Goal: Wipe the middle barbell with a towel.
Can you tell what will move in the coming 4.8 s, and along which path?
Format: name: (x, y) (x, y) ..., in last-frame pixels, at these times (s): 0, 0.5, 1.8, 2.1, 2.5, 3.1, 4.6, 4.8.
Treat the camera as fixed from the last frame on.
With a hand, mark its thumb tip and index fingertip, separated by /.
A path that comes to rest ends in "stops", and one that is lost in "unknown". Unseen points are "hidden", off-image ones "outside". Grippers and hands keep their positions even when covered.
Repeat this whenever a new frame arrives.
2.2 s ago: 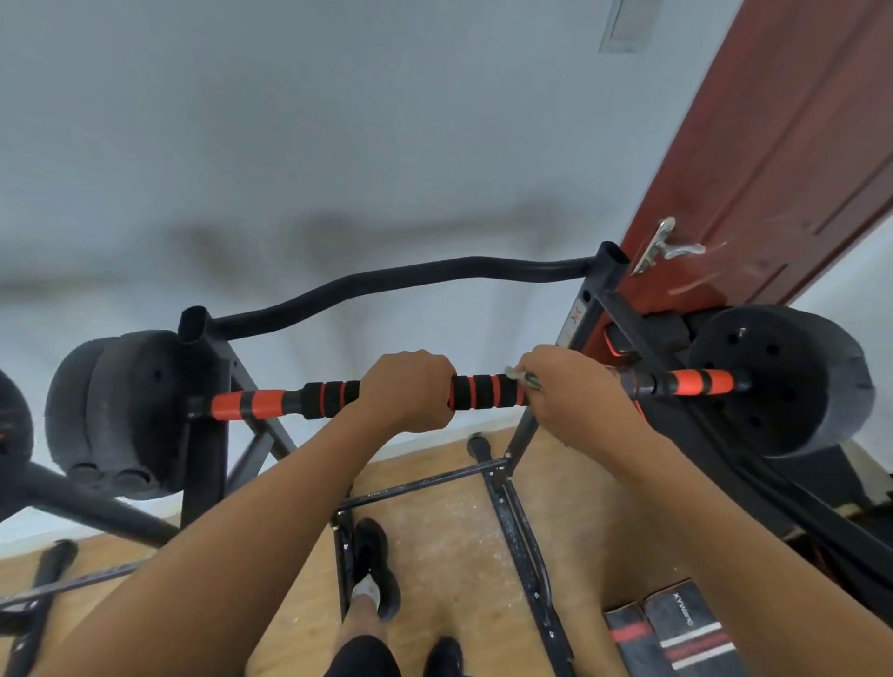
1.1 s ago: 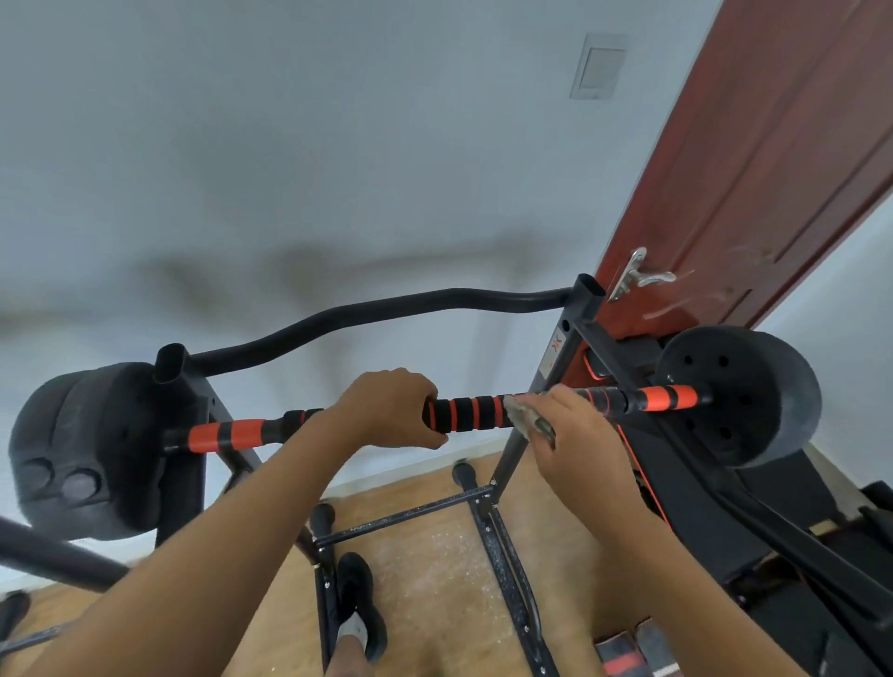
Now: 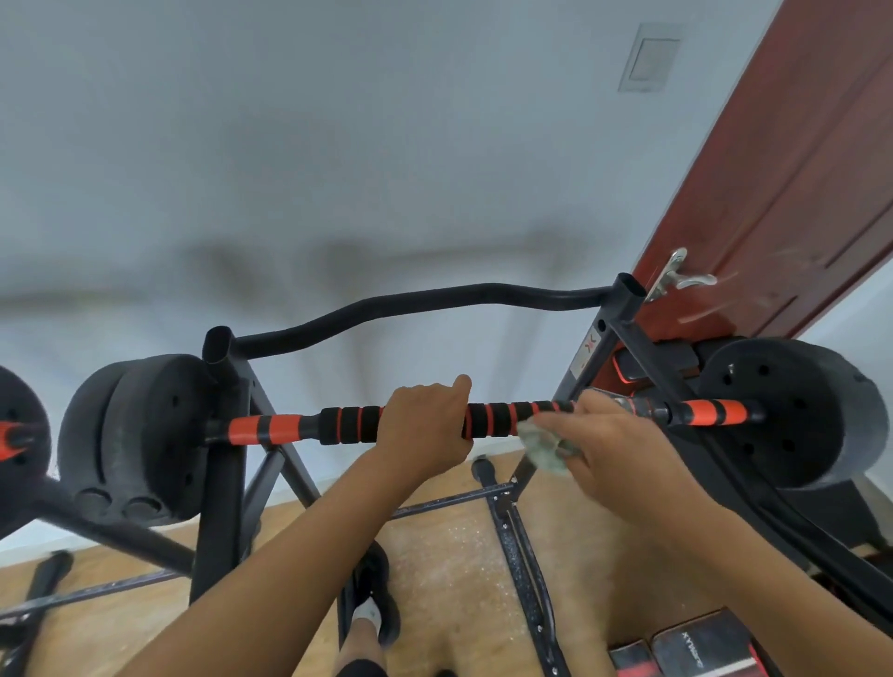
small pale green towel: (544, 444) (527, 411) (487, 389) (521, 460) (571, 368) (599, 450) (542, 401) (562, 430)
black and orange barbell: (477, 420) (486, 409) (486, 409) (486, 409) (483, 407) (484, 406) stops
left hand: (472, 420)/(462, 388) (472, 415)/(459, 402) (469, 402)/(458, 403) (473, 416)/(461, 404) (508, 422)/(505, 401) (508, 404)/(506, 389) (511, 431)/(496, 424) (518, 432)/(500, 425)
right hand: (563, 460)/(533, 431) (546, 426)/(521, 394) (496, 395)/(489, 383) (534, 455)/(506, 433) (559, 365)/(559, 365) (609, 430)/(578, 415) (556, 397)/(533, 383) (569, 435)/(544, 404)

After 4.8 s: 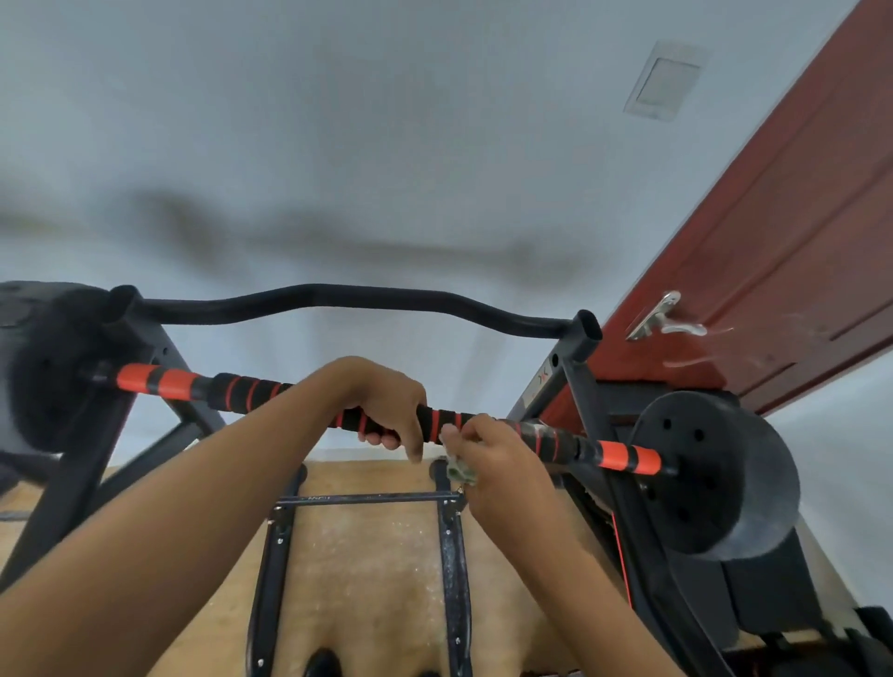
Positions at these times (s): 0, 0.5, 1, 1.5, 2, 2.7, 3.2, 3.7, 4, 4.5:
small pale green towel: (459, 468) (452, 426) (456, 468) (446, 429) (496, 418) (490, 456) (484, 439) (479, 395) (469, 457) (470, 396)
left hand: (415, 459)/(402, 447) (413, 418)/(406, 414) (409, 444)/(408, 430) (432, 454)/(407, 435) (435, 435)/(425, 409) (424, 445)/(423, 427) (423, 450)/(416, 439) (435, 443)/(433, 419) stops
right hand: (466, 474)/(447, 436) (463, 443)/(449, 411) (464, 474)/(443, 439) (455, 446)/(442, 391) (521, 419)/(499, 370) (489, 463)/(473, 416) (483, 467)/(467, 407) (490, 399)/(481, 365) (474, 471)/(461, 420) (482, 403)/(472, 365)

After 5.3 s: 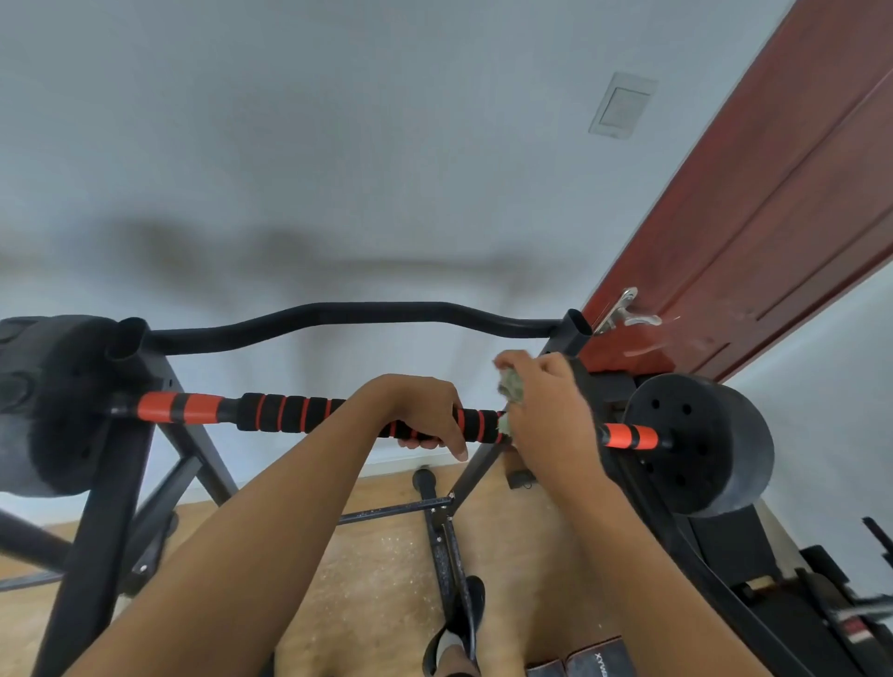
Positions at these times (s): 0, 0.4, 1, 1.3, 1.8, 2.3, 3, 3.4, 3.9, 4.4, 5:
small pale green towel: (509, 391) (496, 526) (524, 407) (531, 420) (520, 415) (543, 427) (526, 467) (500, 407) (524, 435) (505, 419) (521, 397)
left hand: (460, 450)/(447, 436) (461, 451)/(449, 440) (470, 441)/(472, 414) (473, 439)/(473, 413) (485, 453)/(468, 416) (483, 458)/(457, 446) (495, 447)/(475, 430) (474, 414)/(465, 418) (486, 438)/(470, 419) (475, 419)/(465, 414) (470, 434)/(464, 413)
right hand: (517, 397)/(501, 353) (507, 521)/(482, 468) (510, 396)/(518, 389) (520, 425)/(530, 406) (524, 408)/(515, 411) (539, 426)/(526, 404) (519, 481)/(512, 447) (510, 412)/(504, 428) (533, 443)/(516, 412) (517, 421)/(493, 407) (526, 394)/(506, 388)

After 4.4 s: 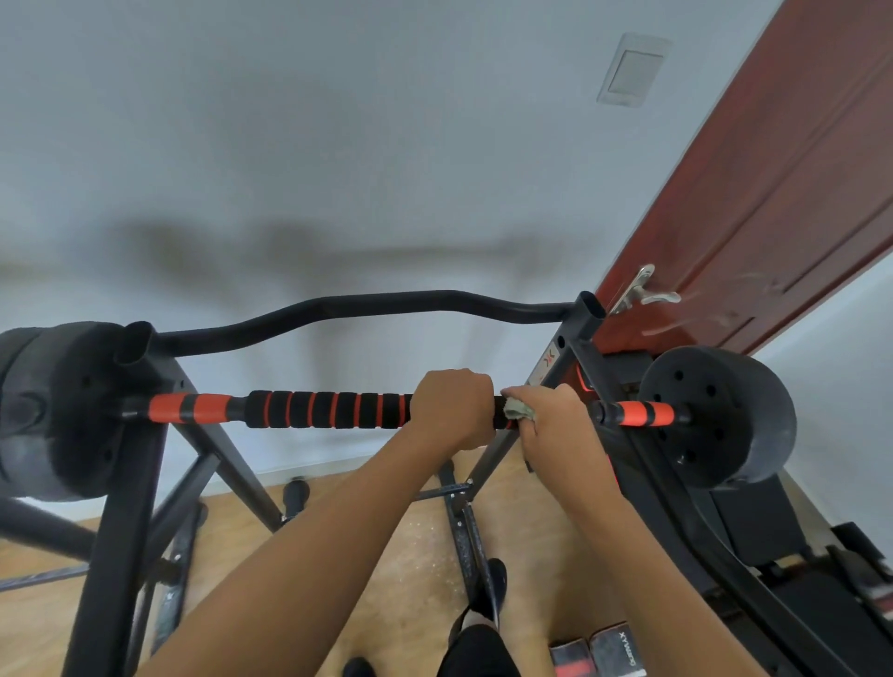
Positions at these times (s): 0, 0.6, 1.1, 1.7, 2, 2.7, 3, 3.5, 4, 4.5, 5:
small pale green towel: (516, 409) (531, 385) (532, 457) (517, 408) (525, 436) (529, 397) (537, 423) (529, 391) (559, 430) (530, 398) (528, 358)
black and orange barbell: (427, 410) (426, 407) (423, 403) (433, 405) (431, 402) (431, 400) (425, 400) (428, 397) (423, 392) (425, 390) (425, 384)
left hand: (486, 409)/(475, 404) (481, 424)/(475, 403) (504, 434)/(483, 414) (488, 416)/(476, 408) (494, 425)/(479, 415) (506, 420)/(494, 396) (512, 420)/(494, 410) (505, 387)/(489, 385) (511, 399)/(490, 379) (508, 406)/(485, 393) (500, 409)/(481, 396)
right hand: (528, 410)/(504, 397) (536, 383)/(515, 377) (538, 457)/(518, 409) (528, 414)/(510, 378) (525, 438)/(518, 390) (537, 399)/(522, 370) (544, 420)/(532, 377) (534, 388)/(520, 359) (567, 427)/(557, 380) (528, 411)/(527, 361) (535, 363)/(528, 321)

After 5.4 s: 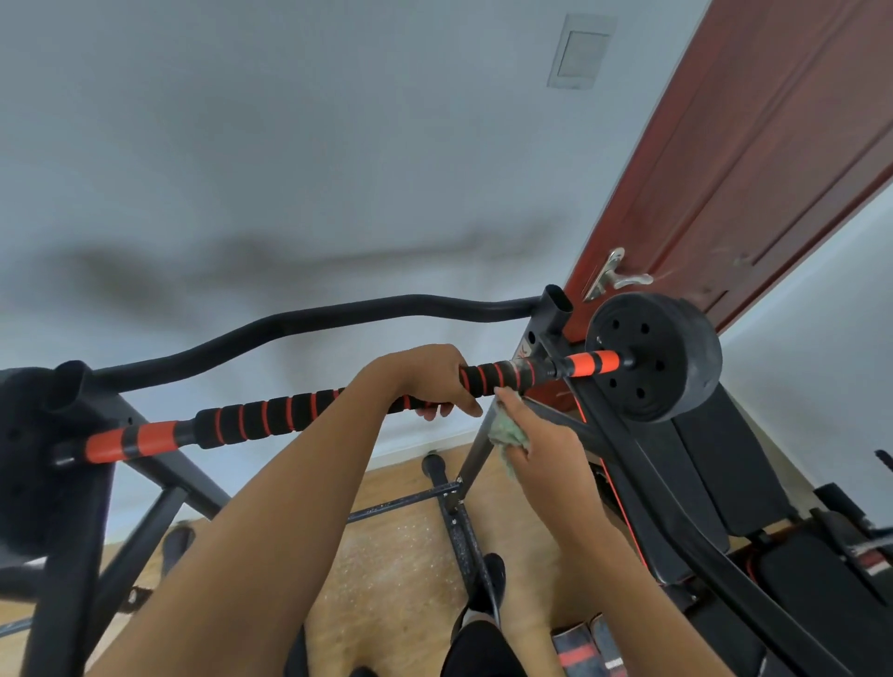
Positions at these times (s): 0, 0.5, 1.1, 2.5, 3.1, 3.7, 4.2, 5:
small pale green towel: (507, 430) (505, 351) (545, 403) (531, 352) (527, 365) (526, 362) (516, 362) (503, 372)
left hand: (476, 407)/(462, 394) (469, 381)/(461, 370) (470, 391)/(462, 375) (467, 393)/(460, 375) (471, 393)/(463, 374) (466, 390)/(462, 373) (465, 396)/(462, 377) (472, 398)/(465, 380)
right hand: (507, 436)/(502, 384) (516, 359)/(498, 351) (559, 403)/(525, 378) (514, 352)/(515, 356) (515, 360)/(513, 360) (512, 360)/(511, 375) (502, 361)/(496, 368) (512, 376)/(502, 375)

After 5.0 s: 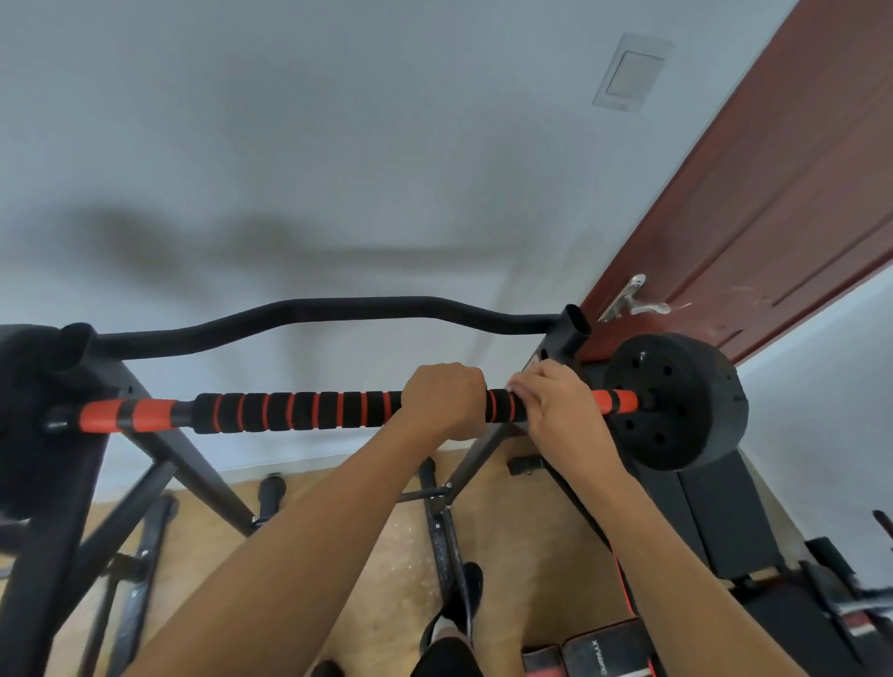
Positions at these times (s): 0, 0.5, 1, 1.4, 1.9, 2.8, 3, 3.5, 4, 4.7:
small pale green towel: (512, 389) (529, 369) (534, 456) (529, 384) (544, 416) (558, 437) (526, 366) (524, 401) (521, 376) (546, 372)
black and orange barbell: (391, 409) (391, 405) (393, 402) (395, 400) (403, 401) (409, 402) (412, 402) (408, 400) stops
left hand: (477, 411)/(472, 391) (475, 424)/(470, 399) (494, 422)/(483, 391) (499, 404)/(480, 382) (509, 415)/(486, 401) (496, 426)/(475, 404) (501, 412)/(489, 384) (490, 426)/(482, 415) (496, 409)/(478, 393) (496, 393)/(493, 376)
right hand: (521, 395)/(511, 393) (526, 366)/(516, 364) (531, 442)/(521, 434) (521, 373)/(517, 373) (537, 398)/(534, 387) (548, 409)/(540, 406) (522, 357)/(511, 356) (524, 393)/(513, 394) (518, 371)/(513, 375) (541, 358)/(532, 354)

